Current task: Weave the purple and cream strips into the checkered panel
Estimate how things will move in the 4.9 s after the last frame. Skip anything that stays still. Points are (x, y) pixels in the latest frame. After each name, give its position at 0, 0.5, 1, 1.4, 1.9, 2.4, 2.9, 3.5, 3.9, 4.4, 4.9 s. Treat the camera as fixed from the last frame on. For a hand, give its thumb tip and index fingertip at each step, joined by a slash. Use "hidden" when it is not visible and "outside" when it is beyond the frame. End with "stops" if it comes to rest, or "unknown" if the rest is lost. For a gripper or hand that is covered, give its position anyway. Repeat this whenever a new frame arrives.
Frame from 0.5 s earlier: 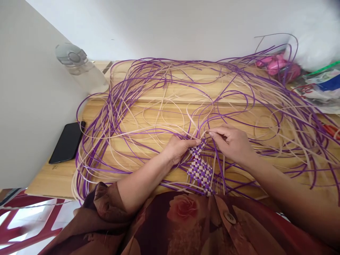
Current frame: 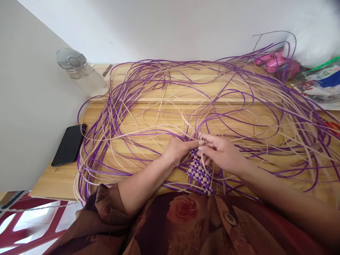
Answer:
purple weaving strip: hidden hidden hidden hidden hidden hidden hidden hidden hidden (205, 144) (209, 150)
right hand: (198, 148)/(192, 139) (203, 132)/(193, 133) (206, 141)/(209, 147) (206, 133)/(204, 135) (203, 143)/(202, 142) (203, 146)/(203, 146) (195, 168)/(203, 150) (199, 169)/(204, 163) (214, 154)/(212, 157) (206, 141)/(204, 144) (212, 151)/(209, 152)

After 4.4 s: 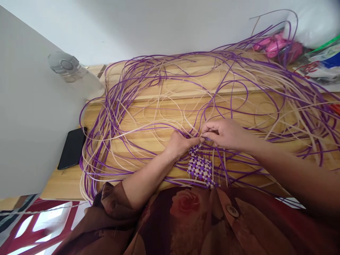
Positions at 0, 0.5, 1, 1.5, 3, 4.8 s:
purple weaving strip: (205, 137) (209, 143) (204, 133) (207, 135) (203, 138) (180, 122)
right hand: (205, 134)/(204, 137) (212, 143)/(209, 145) (204, 135)/(202, 130) (209, 136)/(202, 135) (206, 138)/(203, 138) (180, 90)/(175, 104)

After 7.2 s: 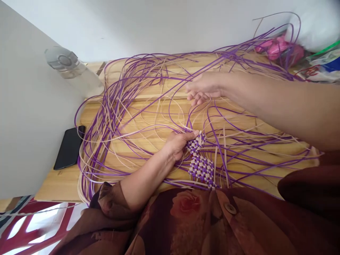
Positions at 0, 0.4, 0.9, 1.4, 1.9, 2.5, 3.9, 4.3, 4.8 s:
purple weaving strip: (189, 81) (182, 82) stops
cream weaving strip: hidden hidden (200, 141) (201, 140) (202, 144) (216, 113) (206, 125) (200, 128) (200, 128)
left hand: (203, 132)/(198, 132) (203, 132)/(197, 132) (203, 134)/(197, 135) (206, 136)/(199, 136) (203, 133)/(197, 138) (206, 133)/(200, 135) stops
right hand: (180, 89)/(186, 92) (203, 140)/(201, 140) (200, 149)/(203, 152) (201, 147)/(201, 146) (204, 141)/(204, 146) (217, 100)/(225, 106) (203, 125)/(206, 134) (198, 124)/(200, 133) (199, 124)/(197, 129)

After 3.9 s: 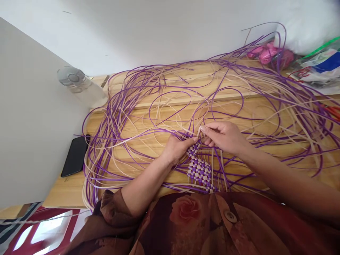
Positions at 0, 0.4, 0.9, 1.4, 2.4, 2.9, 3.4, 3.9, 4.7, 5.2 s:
cream weaving strip: (201, 129) (196, 132) (196, 132) (197, 132) (197, 132) (194, 142) (196, 133) (196, 147) (195, 135) (226, 134)
left hand: (200, 138)/(198, 136) (203, 141)/(197, 138) (202, 139)/(197, 139) (201, 138)/(196, 138) (200, 139)/(195, 137) (200, 139)/(194, 141) (200, 138)/(194, 132) (199, 138)/(193, 142) (201, 137)/(195, 139) (203, 140)/(197, 138)
right hand: (198, 129)/(202, 138) (193, 128)/(197, 137) (194, 129)/(193, 133) (195, 130)/(192, 134) (202, 129)/(197, 130) (195, 131)/(197, 134) (204, 136)/(202, 136) (197, 140)/(200, 144) (198, 156)/(193, 156) (196, 135)/(197, 138)

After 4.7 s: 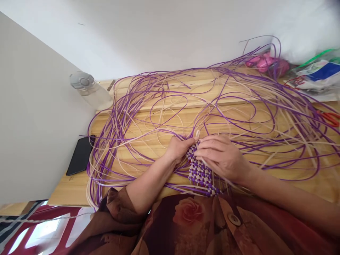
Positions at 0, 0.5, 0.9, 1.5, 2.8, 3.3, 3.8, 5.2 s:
cream weaving strip: (198, 136) (227, 136) (223, 119) (201, 141) hidden hidden (178, 135) hidden
right hand: (201, 156)/(195, 156) (198, 136)/(199, 140) (236, 117)/(230, 116) (203, 140)/(204, 143) unknown

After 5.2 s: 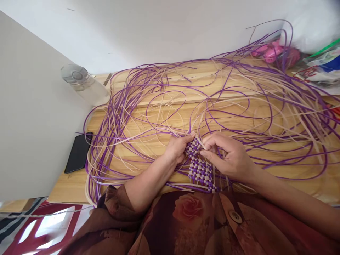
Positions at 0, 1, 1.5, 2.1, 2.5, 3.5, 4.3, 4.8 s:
cream weaving strip: (201, 142) (199, 150) (202, 143) (215, 116) (228, 100) hidden hidden hidden
left hand: (200, 132)/(194, 134) (204, 140)/(196, 144) (202, 134)/(199, 136) (207, 137)/(200, 140) (201, 144)/(199, 140) (199, 146)/(196, 142) (202, 145)/(199, 138) (199, 146)/(197, 139)
right hand: (204, 153)/(209, 154) (198, 152)/(201, 159) (200, 129)/(204, 133) (216, 105)/(223, 109) (231, 101)/(242, 107) (205, 136)/(207, 136) (203, 140)/(201, 136) (202, 143)/(208, 143)

